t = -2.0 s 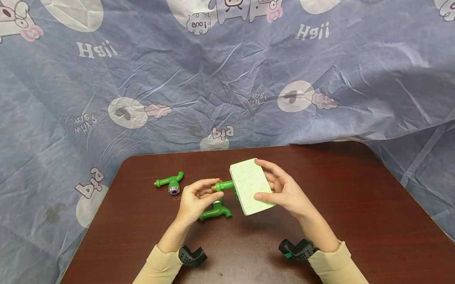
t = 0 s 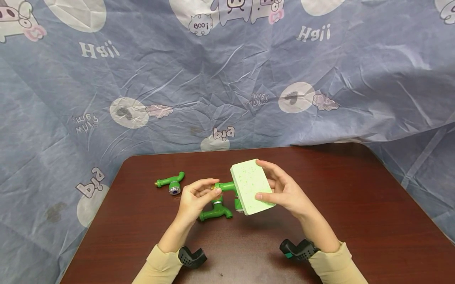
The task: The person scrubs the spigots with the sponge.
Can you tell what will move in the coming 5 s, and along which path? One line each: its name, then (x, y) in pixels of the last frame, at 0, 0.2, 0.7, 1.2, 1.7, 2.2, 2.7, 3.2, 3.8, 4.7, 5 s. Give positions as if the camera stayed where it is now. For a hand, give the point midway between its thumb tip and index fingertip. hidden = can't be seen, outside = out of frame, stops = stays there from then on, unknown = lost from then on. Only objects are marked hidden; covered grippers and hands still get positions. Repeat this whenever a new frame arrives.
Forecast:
light green sponge: (253, 187) (254, 189) (251, 190) (249, 195) (248, 197) (255, 192) (260, 187) (257, 188) (254, 190) (248, 194) (246, 198)
green spigot with chrome cap: (232, 187) (233, 187) (230, 186) (224, 184) (222, 182) (230, 183) (233, 184) (233, 184) (229, 182) (223, 183) (220, 183)
left hand: (225, 187) (224, 187) (223, 186) (222, 185) (220, 184) (218, 183) (217, 182) (217, 183) (217, 182) (220, 184) (221, 184)
right hand: (261, 180) (262, 182) (258, 184) (256, 189) (255, 190) (262, 185) (268, 180) (266, 181) (263, 184) (255, 188) (254, 191)

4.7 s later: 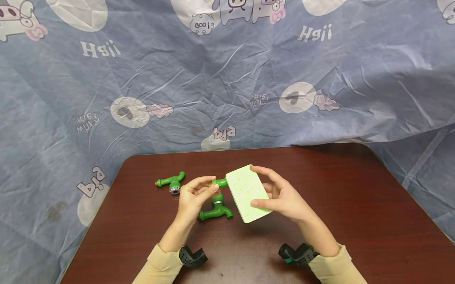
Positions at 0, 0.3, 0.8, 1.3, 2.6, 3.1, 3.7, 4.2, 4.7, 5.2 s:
light green sponge: (249, 194) (247, 198) (248, 198) (253, 191) (252, 190) (253, 189) (253, 190) (255, 187) (258, 185) (262, 183)
green spigot with chrome cap: (224, 183) (221, 183) (222, 183) (228, 182) (230, 185) (231, 184) (231, 186) (234, 186) stops
right hand: (256, 187) (255, 191) (255, 190) (260, 185) (260, 183) (260, 183) (261, 182) (264, 180) (267, 178) (271, 176)

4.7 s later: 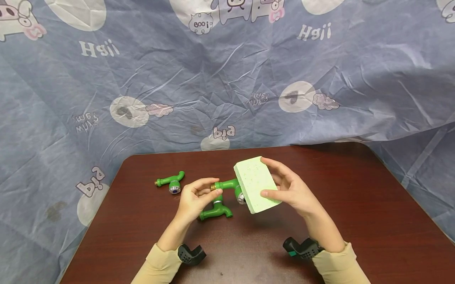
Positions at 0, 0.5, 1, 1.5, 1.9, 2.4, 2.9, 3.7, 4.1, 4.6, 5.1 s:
green spigot with chrome cap: (235, 186) (236, 184) (236, 184) (234, 180) (234, 180) (229, 178) (229, 177) (227, 181) (232, 178) (231, 182) (231, 176)
left hand: (224, 187) (224, 185) (224, 184) (222, 182) (221, 182) (219, 181) (218, 180) (219, 180) (219, 181) (222, 182) (217, 180)

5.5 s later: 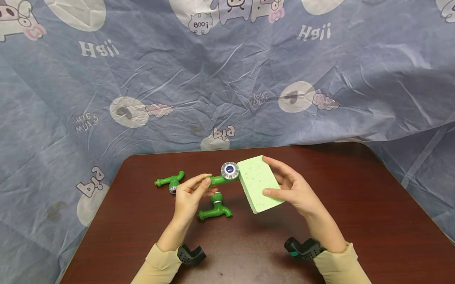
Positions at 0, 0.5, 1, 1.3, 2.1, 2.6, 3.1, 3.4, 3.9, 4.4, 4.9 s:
light green sponge: (259, 185) (259, 183) (261, 181) (259, 183) (256, 191) (242, 200) (246, 198) (250, 195) (257, 189) stops
green spigot with chrome cap: (228, 175) (226, 175) (226, 175) (226, 174) (223, 171) (223, 171) (224, 172) (222, 171) (213, 168) (195, 167) (180, 172)
left hand: (215, 179) (214, 178) (213, 177) (214, 178) (211, 176) (212, 176) (211, 176) (210, 176) (201, 171) (182, 167) (166, 172)
right hand: (269, 176) (268, 174) (269, 174) (267, 174) (264, 182) (250, 192) (254, 190) (257, 188) (265, 180) stops

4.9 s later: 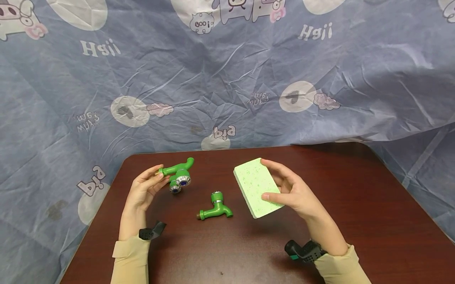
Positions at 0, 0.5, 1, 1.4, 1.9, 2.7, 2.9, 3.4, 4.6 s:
green spigot with chrome cap: (181, 171) (179, 184) (176, 195) (177, 199) stops
left hand: (167, 171) (167, 184) (165, 194) (167, 198) (167, 196) (161, 184) (165, 179) (192, 188) (218, 208)

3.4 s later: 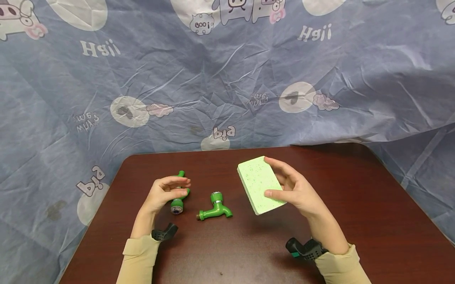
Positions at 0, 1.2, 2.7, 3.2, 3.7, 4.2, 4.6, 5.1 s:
green spigot with chrome cap: (217, 208) (218, 207) (219, 200) (220, 204) (222, 202) (224, 201) (226, 186) (231, 176)
left hand: (192, 188) (218, 209) (216, 206) (214, 205) (216, 205) (217, 204) (218, 193) (221, 184)

